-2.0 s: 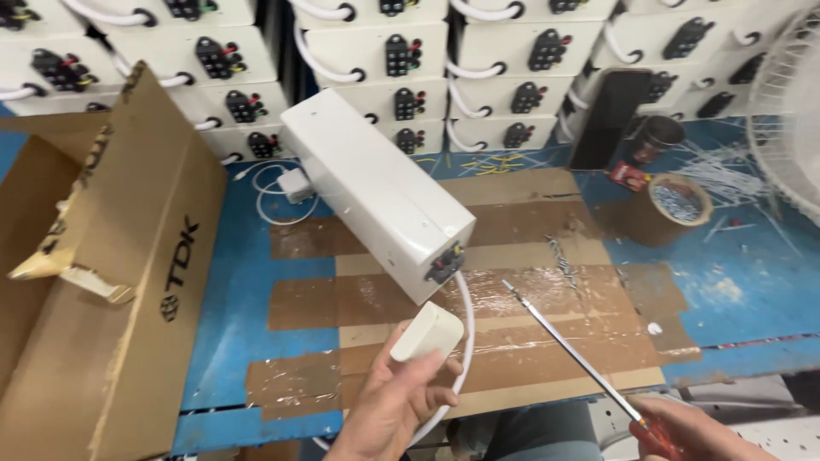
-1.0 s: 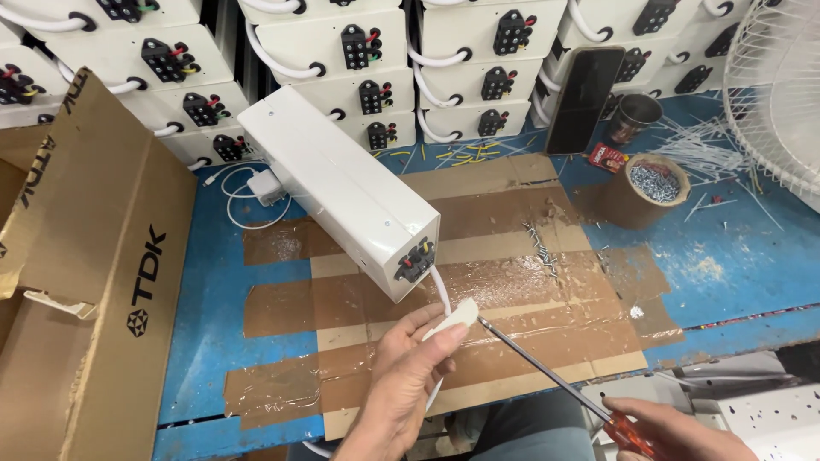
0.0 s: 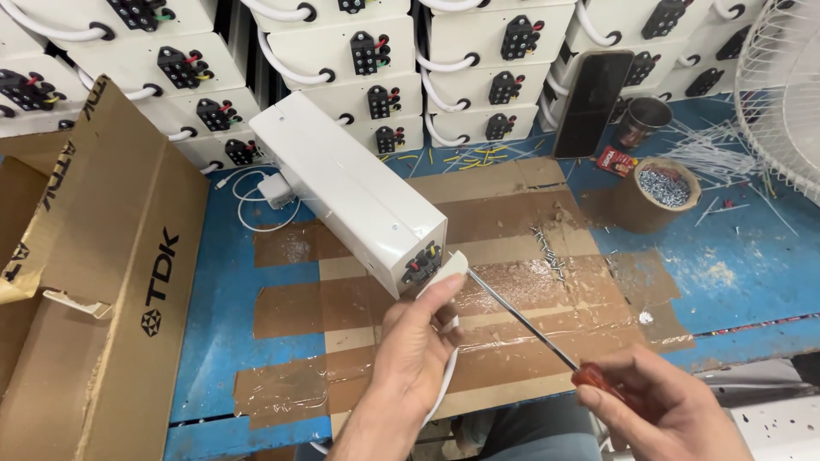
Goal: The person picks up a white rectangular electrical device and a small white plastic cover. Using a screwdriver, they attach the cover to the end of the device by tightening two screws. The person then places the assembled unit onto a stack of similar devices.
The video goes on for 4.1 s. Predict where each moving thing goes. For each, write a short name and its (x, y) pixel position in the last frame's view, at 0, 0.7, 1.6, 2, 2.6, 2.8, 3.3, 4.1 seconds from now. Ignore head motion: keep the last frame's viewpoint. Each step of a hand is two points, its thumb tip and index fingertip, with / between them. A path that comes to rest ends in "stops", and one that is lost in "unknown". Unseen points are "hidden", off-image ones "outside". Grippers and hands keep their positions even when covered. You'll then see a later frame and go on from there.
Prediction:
white rectangular electrical device: (350, 192) (350, 192) (350, 192) (364, 194) (372, 194) (369, 195) stops
red-handled screwdriver: (559, 352) (550, 332) (565, 329) stops
left hand: (455, 285)/(448, 280) (442, 272)/(444, 266) (438, 339)/(441, 346) (355, 89)/(306, 77) (350, 96)/(316, 94) (348, 96)/(315, 92) (349, 97)/(317, 95) (347, 100)/(312, 86)
right hand: (587, 397)/(590, 376) (590, 380)/(592, 348) (599, 374)/(610, 349) (592, 359)/(598, 347) (606, 363)/(611, 347) (609, 365)/(608, 355) (623, 358)/(615, 341) (599, 358)/(613, 341)

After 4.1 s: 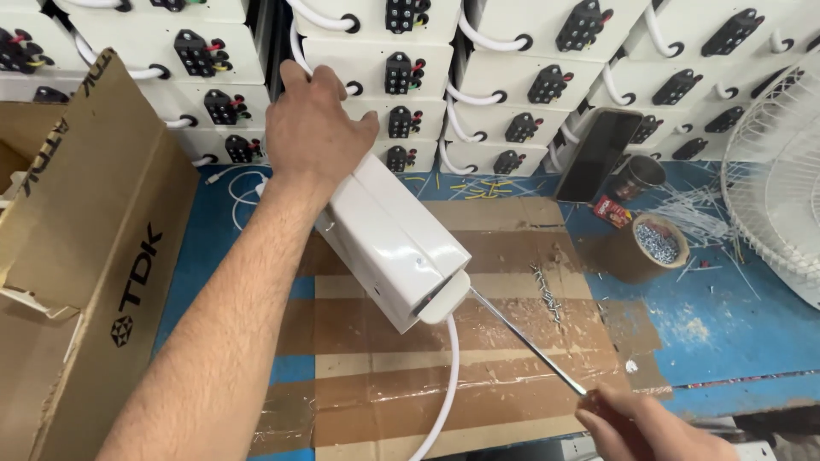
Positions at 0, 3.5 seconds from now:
red-handled screwdriver: (560, 373) (507, 405)
left hand: (367, 115)/(332, 95) (416, 355)/(437, 347)
right hand: (591, 408)/(605, 391) (548, 454)/(536, 441)

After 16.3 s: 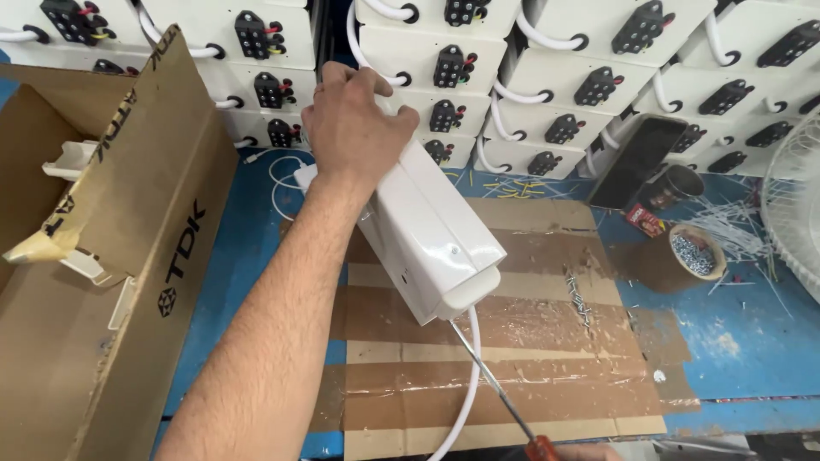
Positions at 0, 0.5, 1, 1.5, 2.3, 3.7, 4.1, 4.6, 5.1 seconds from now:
red-handled screwdriver: hidden hidden (562, 391) (575, 391) stops

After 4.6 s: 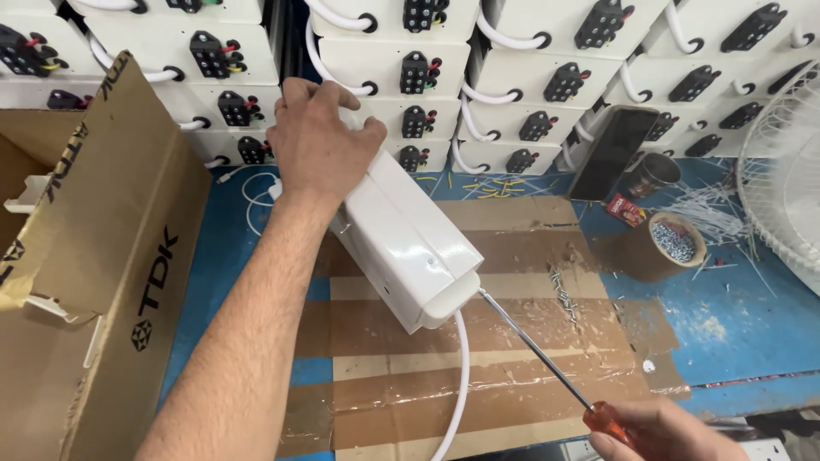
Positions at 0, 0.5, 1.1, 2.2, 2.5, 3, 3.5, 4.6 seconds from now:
right hand: (601, 430)/(605, 415) (604, 424)/(604, 415) (594, 429)/(599, 420) (587, 426)/(591, 417) (600, 413)/(579, 417) (613, 425)/(605, 419) (603, 419)/(586, 414) (594, 426)/(595, 405)

